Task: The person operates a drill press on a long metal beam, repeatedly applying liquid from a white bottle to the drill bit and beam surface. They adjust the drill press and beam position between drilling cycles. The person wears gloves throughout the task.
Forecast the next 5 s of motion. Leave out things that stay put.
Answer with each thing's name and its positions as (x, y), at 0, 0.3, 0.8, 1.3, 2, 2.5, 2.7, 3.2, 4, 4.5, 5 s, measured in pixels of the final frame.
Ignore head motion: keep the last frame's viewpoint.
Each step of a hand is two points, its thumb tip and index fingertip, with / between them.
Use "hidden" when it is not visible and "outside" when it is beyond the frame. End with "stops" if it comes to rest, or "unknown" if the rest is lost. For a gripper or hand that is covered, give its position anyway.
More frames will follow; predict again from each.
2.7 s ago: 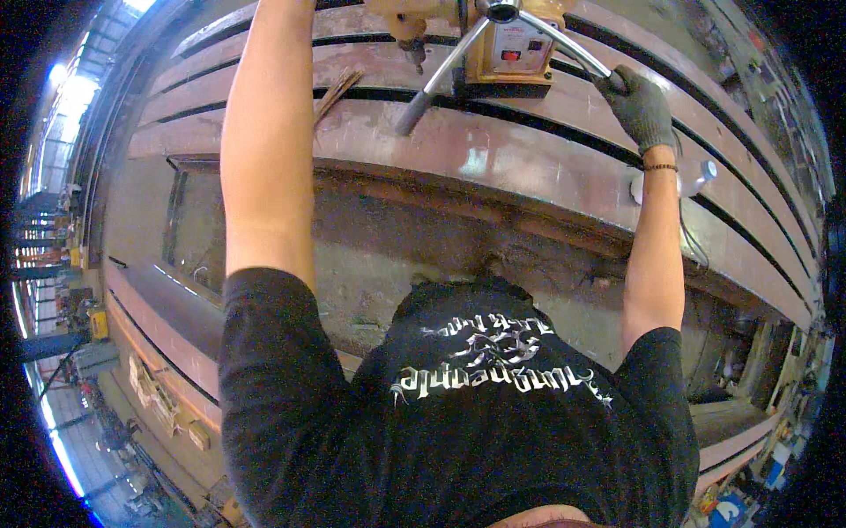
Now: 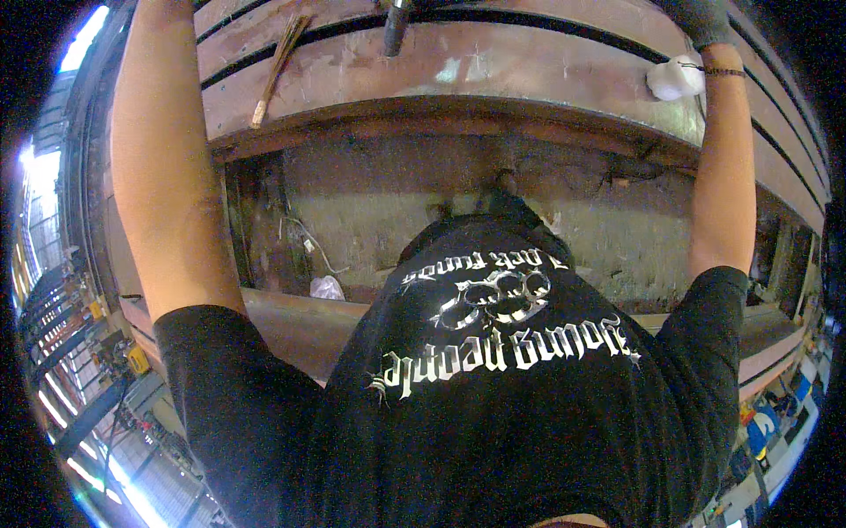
drill press three-spoke feed handle: (397, 20) (412, 2) outside outside outside outside outside outside (397, 31) stops

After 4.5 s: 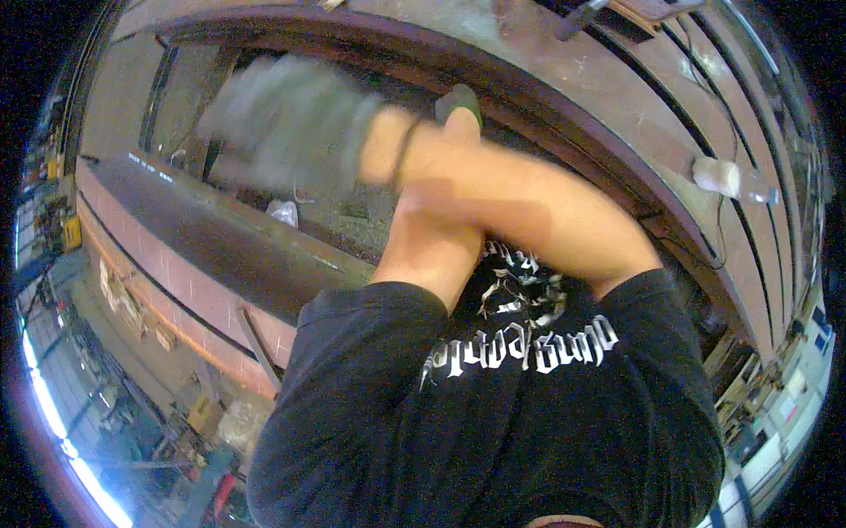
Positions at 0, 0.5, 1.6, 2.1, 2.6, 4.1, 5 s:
plastic bottle of white liquid: (734, 181) (734, 181) (590, 150) (522, 125) (508, 136) (638, 142) (630, 136)
drill press three-spoke feed handle: (588, 13) (588, 13) hidden hidden hidden outside hidden
left hand: (435, 95)/(440, 94) outside unknown
right hand: (247, 137)/(252, 108) (651, 132)/(658, 128) (586, 170)/(562, 157) (530, 141)/(516, 134) (521, 146)/(514, 133) (579, 131)/(554, 112) (574, 126)/(549, 110)

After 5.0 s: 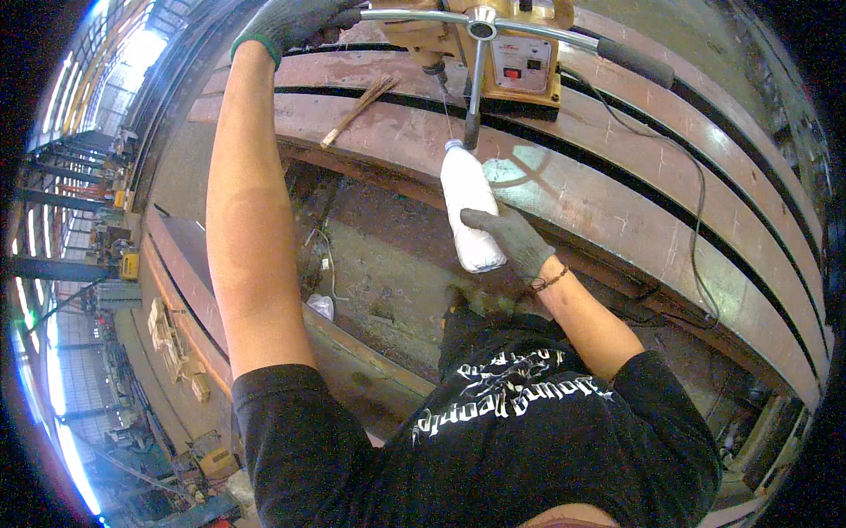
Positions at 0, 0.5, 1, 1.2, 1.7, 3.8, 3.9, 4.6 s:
plastic bottle of white liquid: (471, 207) (471, 207) (473, 209) (472, 209) (476, 210) (485, 222) (486, 222) (474, 215)
drill press three-spoke feed handle: (482, 25) (477, 26) (474, 25) (472, 26) (465, 28) stops
left hand: outside/(344, 24) outside/(338, 27) outside/(340, 25) outside/(339, 27) outside outside outside (376, 19)/(352, 16)
right hand: (463, 214)/(461, 207) (464, 216)/(462, 210) (465, 216)/(465, 210) (465, 217)/(465, 211) (471, 218)/(471, 214) (478, 233)/(476, 218) (477, 233)/(476, 219) (468, 223)/(470, 216)

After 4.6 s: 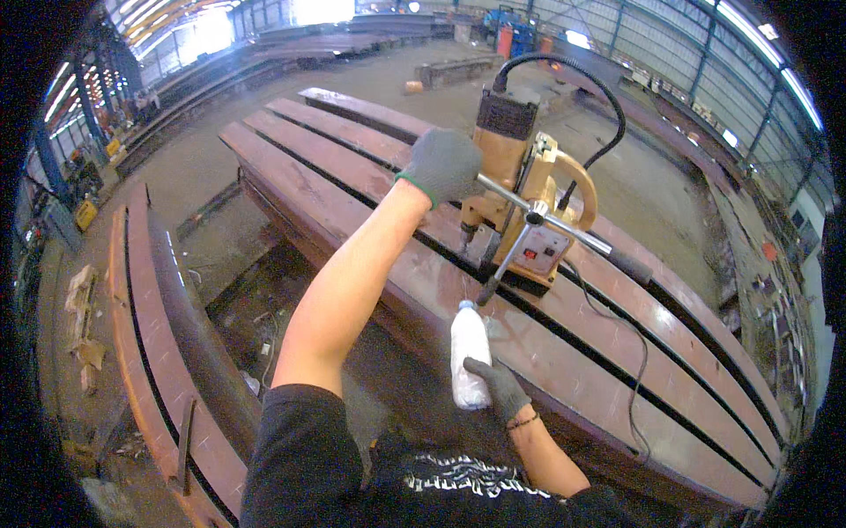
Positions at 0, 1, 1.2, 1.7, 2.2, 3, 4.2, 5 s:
plastic bottle of white liquid: (469, 356) (420, 288) (429, 303) (445, 328) (451, 336) stops
drill press three-spoke feed handle: (535, 215) (498, 207) (498, 207) (521, 209) stops
left hand: (474, 176)/(459, 163) (424, 289)/(434, 284) (427, 299)/(440, 301) (445, 323)/(458, 334) (448, 327)/(465, 343) stops
right hand: (466, 361)/(462, 357) (434, 228)/(446, 205) (419, 112)/(439, 97) (406, 177)/(422, 174) (406, 175)/(420, 173) (405, 175)/(422, 174) (399, 180)/(417, 179) (399, 183)/(414, 181)

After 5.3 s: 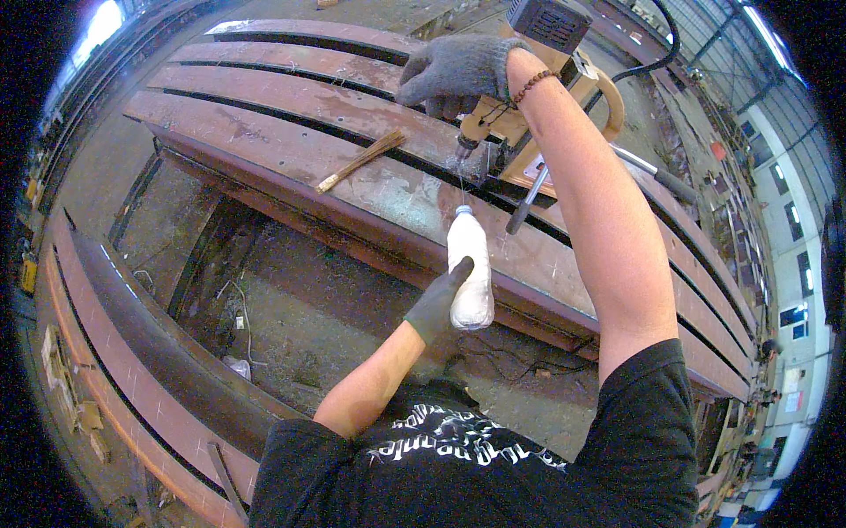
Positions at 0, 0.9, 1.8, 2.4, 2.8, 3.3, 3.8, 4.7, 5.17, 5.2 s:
right hand: (402, 105)/(409, 97) (400, 104)/(410, 98) (398, 111)/(410, 102) (397, 112)/(409, 103) (396, 112)/(407, 103) (392, 111)/(404, 104) stops

